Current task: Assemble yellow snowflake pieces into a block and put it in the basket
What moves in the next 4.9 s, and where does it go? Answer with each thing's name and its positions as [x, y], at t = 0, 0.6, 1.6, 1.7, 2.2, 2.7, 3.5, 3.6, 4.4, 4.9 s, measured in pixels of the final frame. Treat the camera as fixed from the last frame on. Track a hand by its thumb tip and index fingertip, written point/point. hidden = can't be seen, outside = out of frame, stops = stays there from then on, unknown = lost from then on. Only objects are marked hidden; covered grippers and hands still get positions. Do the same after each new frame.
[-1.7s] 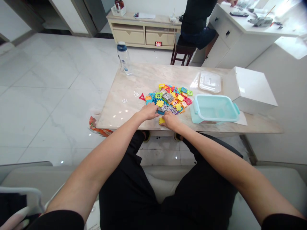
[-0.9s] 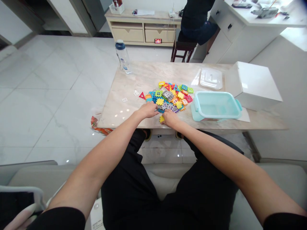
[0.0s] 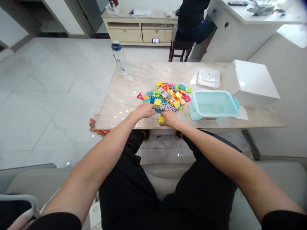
yellow square snowflake piece: hidden hidden [171, 104] [171, 105] [162, 104] [160, 102] [166, 104] [167, 106] [160, 118] [158, 119]
left hand: [155, 113]/[153, 110] [157, 110]/[156, 108] [158, 109]/[157, 107] [158, 109]/[157, 105] [160, 105]/[157, 108] [161, 101]/[158, 106] [157, 102]/[155, 104] [156, 102]/[154, 103] [147, 104]/[147, 106] [146, 105]/[146, 108]
right hand: [160, 124]/[162, 116] [176, 105]/[174, 102] [175, 104]/[173, 103] [175, 103]/[173, 102] [165, 106]/[161, 102] [160, 107]/[158, 100] [165, 109]/[166, 103] [166, 111]/[166, 104] [162, 124]/[162, 118] [160, 124]/[160, 118]

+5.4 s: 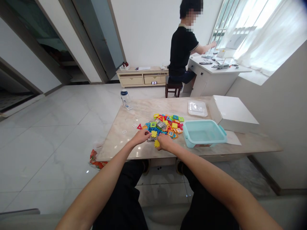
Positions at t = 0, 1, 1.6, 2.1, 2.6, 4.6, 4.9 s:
yellow snowflake block: [157, 144] [159, 129] [157, 127] [158, 128] [157, 129] [153, 134] [155, 134]
left hand: [152, 135]/[151, 137] [164, 127]/[161, 130] [162, 126]/[160, 129] [163, 127]/[160, 130] [162, 129]/[160, 131] unknown
right hand: [159, 149]/[159, 142] [158, 133]/[158, 129] [158, 132]/[157, 126] [159, 133]/[158, 127] [158, 135]/[157, 128] [152, 139]/[152, 132] [153, 138]/[155, 133]

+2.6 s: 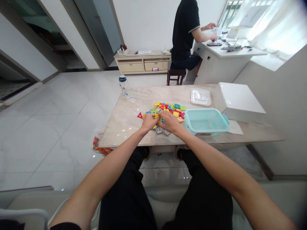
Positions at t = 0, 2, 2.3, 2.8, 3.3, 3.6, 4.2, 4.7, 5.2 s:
right hand: [158, 123]/[158, 116] [152, 127]/[153, 120] [154, 126]/[156, 121] [156, 126]/[157, 120] stops

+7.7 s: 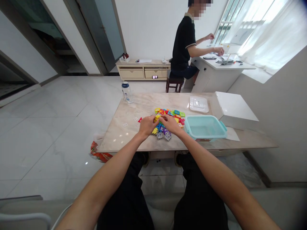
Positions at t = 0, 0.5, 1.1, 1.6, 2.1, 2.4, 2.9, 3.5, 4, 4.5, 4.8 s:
right hand: [159, 119]/[158, 119] [158, 119]/[159, 118] [159, 117]/[161, 121] [162, 120]/[159, 114] [159, 122]/[156, 114] [158, 123]/[155, 116] [158, 123]/[155, 116] [157, 123]/[156, 116] [158, 123]/[157, 115] [157, 124]/[156, 116] [155, 125]/[154, 118]

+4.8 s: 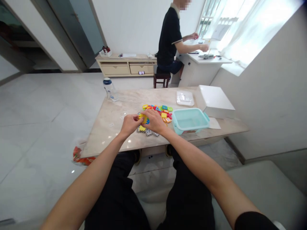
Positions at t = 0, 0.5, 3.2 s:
yellow snowflake block: [142, 118] [142, 122] [146, 141]
right hand: [142, 123]/[141, 115] [143, 123]/[143, 126] [147, 141]/[148, 138]

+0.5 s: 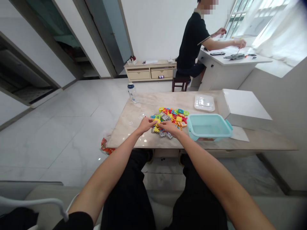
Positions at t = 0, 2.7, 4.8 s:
yellow snowflake block: [157, 122] [159, 141] [161, 140]
right hand: [158, 124]/[158, 126] [160, 141]/[161, 138] unknown

